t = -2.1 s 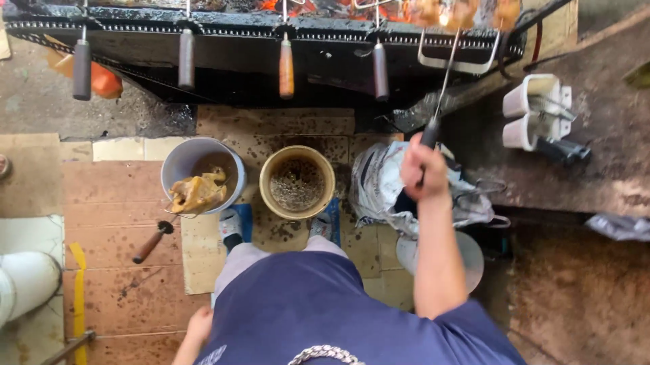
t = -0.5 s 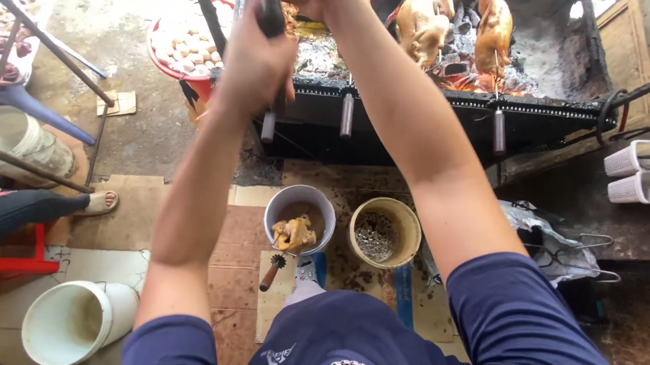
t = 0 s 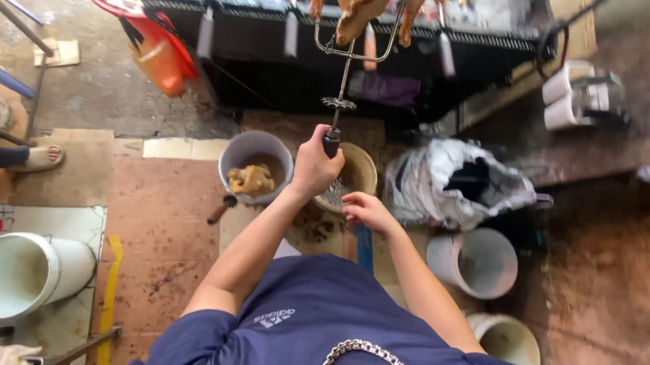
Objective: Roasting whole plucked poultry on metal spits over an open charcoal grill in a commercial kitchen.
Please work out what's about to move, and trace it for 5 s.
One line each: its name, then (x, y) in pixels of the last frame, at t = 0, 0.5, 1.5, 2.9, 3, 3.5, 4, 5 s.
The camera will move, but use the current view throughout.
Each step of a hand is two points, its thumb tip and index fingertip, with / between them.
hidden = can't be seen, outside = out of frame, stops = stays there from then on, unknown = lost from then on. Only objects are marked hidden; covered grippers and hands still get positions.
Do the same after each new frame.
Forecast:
duck on spit with dark handle: (350, 46) (403, 75) (532, 73) (500, 35) (497, 35) (500, 44) stops
duck on spit with dark brown handle: (446, 49) (446, 49) (446, 49) (446, 49) (446, 49) (446, 49) (426, 16) (419, 73)
left hand: (339, 145)/(330, 131) (389, 168)/(377, 156) (262, 203)/(260, 206) (279, 208)/(277, 210) (275, 197)/(272, 197) (293, 258)/(291, 258) (305, 293)/(303, 295) (204, 223)/(200, 224)
right hand: (345, 206)/(340, 197) (370, 213)/(365, 189) (457, 188)/(460, 194) (494, 48)/(487, 61) (493, 49)/(485, 61) (419, 54)/(432, 45) (418, 55)/(431, 41) (385, 218)/(386, 215)

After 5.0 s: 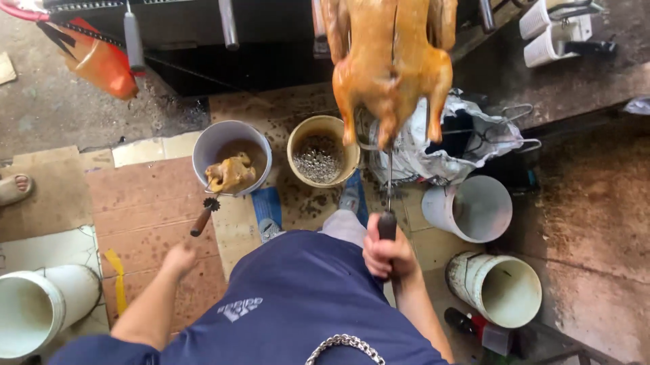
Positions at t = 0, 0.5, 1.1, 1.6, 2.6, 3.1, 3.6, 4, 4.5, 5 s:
duck on spit with dark brown handle: (392, 76) (386, 58) (363, 52) (362, 54) (373, 41) (406, 28) (410, 27) (432, 88) outside (238, 19)
duck on spit with dark grey-brown handle: (229, 24) (229, 24) (229, 24) (229, 24) (229, 24) (229, 24) (229, 24) (218, 16) outside (151, 23)
left hand: (198, 245)/(195, 246) (348, 220)/(355, 214) (364, 207)/(365, 206) (364, 208)/(366, 207) (369, 213)/(373, 206) (321, 175)/(325, 171) (236, 57)/(232, 62) (228, 20)/(237, 37) (198, 99)/(194, 95) (199, 160)/(193, 157)
right hand: (378, 243)/(379, 236) (362, 186)/(372, 185) (339, 179)/(354, 157) (341, 182)/(351, 161) (361, 173)/(362, 163) (380, 161)/(390, 163) (377, 167)/(386, 168) (407, 221)/(415, 220) (297, 100)/(306, 101) (232, 27)/(233, 34)

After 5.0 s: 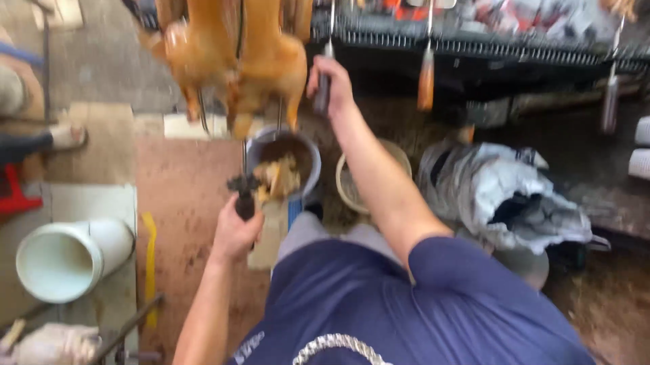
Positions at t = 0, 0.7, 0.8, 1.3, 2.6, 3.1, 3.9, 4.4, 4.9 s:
duck on spit with dark brown handle: (328, 56) (308, 93) stops
duck on spit with dark grey-brown handle: (242, 66) (392, 144) (406, 166) (439, 204) (502, 171) (474, 172) (569, 160) (554, 142) (519, 124)
pale chicken on spit with brown handle: (276, 180) (276, 180) (276, 180) (276, 180) (276, 180) (276, 180) (255, 187) (257, 234) (288, 258)
left hand: (260, 215)/(254, 211) (359, 255)/(355, 246) (370, 271)/(365, 260) (384, 303)/(378, 289) (263, 274)/(259, 273) (276, 246)/(275, 241) (248, 228)/(243, 233) (250, 311)/(247, 322) unknown
right hand: (318, 61)/(317, 68) (401, 251)/(404, 253) (435, 280)/(437, 283) (435, 271)/(432, 270) (412, 268)/(423, 266) (391, 264)/(401, 266) (436, 299)/(446, 301) (445, 280)/(453, 282) (439, 249)/(447, 250)

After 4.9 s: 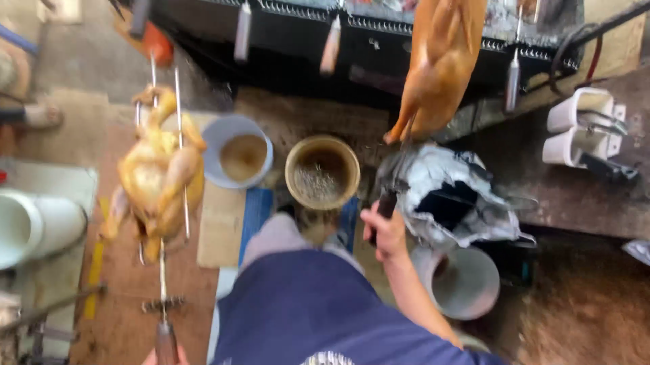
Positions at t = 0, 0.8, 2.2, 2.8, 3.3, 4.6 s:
duck on spit with dark grey-brown handle: (439, 71) (467, 69) (497, 98) (489, 78) (488, 66) (463, 68)
pale chicken on spit with brown handle: (211, 173) (230, 137) (441, 23) outside outside hidden
poultry spit with grey handle: (140, 18) (140, 18) (140, 18) (140, 18) (160, 4) (173, 1)
right hand: (374, 208)/(382, 211) (388, 205)/(393, 209) (398, 251)/(409, 252) (376, 238)/(385, 239) (371, 236)/(380, 235) (368, 203)/(380, 204)

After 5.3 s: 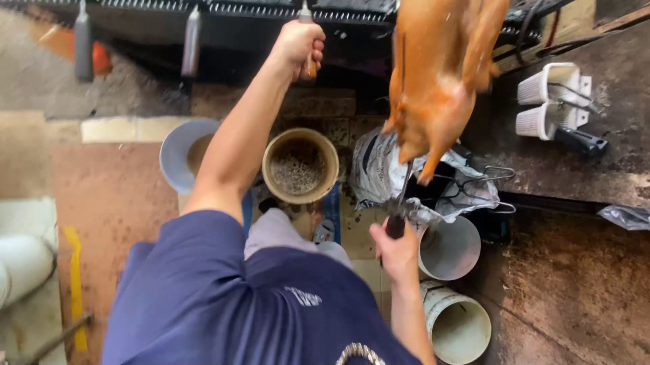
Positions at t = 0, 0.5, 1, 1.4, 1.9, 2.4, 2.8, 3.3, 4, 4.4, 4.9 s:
duck on spit with dark grey-brown handle: (439, 81) (416, 119) (419, 135) (418, 127) (420, 97) (425, 89) (422, 94) (404, 54) (318, 49) (325, 54) hidden
duck on spit with orange wooden handle: (307, 41) (285, 136) (299, 121) (327, 91) (313, 73) (305, 68) (297, 78) (277, 71) (266, 81) (281, 81) (363, 88)
left hand: (322, 43)/(317, 48) (301, 260)/(299, 257) (299, 235)/(298, 229) (338, 199)/(328, 202) (329, 195)/(323, 201) (322, 196)/(317, 206) (310, 197)/(304, 204) (264, 213)/(258, 209) (253, 225)/(246, 220) (273, 218)/(263, 224) (363, 221)/(354, 224)
right hand: (372, 229)/(382, 234) (377, 221)/(386, 223) (371, 239)/(378, 238) (366, 235)/(373, 229) (373, 214)/(379, 212) (385, 208)/(394, 209) (426, 219)/(432, 212) (396, 192)/(403, 192) (319, 24)/(313, 32) (340, 78)/(335, 80) (402, 259)/(402, 259)

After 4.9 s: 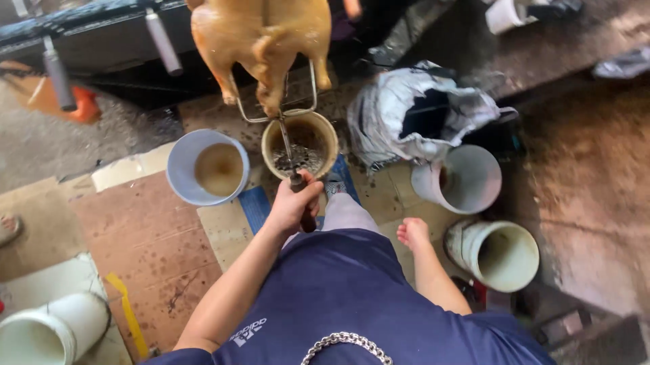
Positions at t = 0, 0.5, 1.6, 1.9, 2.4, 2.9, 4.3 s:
duck on spit with orange wooden handle: (264, 56) (225, 64) (460, 91) (279, 72) (257, 86) (257, 89) (256, 51)
black-handled knife: hidden hidden hidden outside (335, 43) outside (558, 18)
left hand: (319, 185)/(312, 191) (294, 210)/(297, 199) (370, 220)/(390, 223) (294, 224)/(318, 216) (289, 217)/(310, 210) (287, 218)/(309, 212) (303, 203)/(322, 197)
right hand: (404, 218)/(403, 217) (500, 59)/(507, 54) (488, 96)/(484, 75) outside (392, 63)/(420, 57) (425, 13)/(435, 9) (570, 31)/(578, 33)

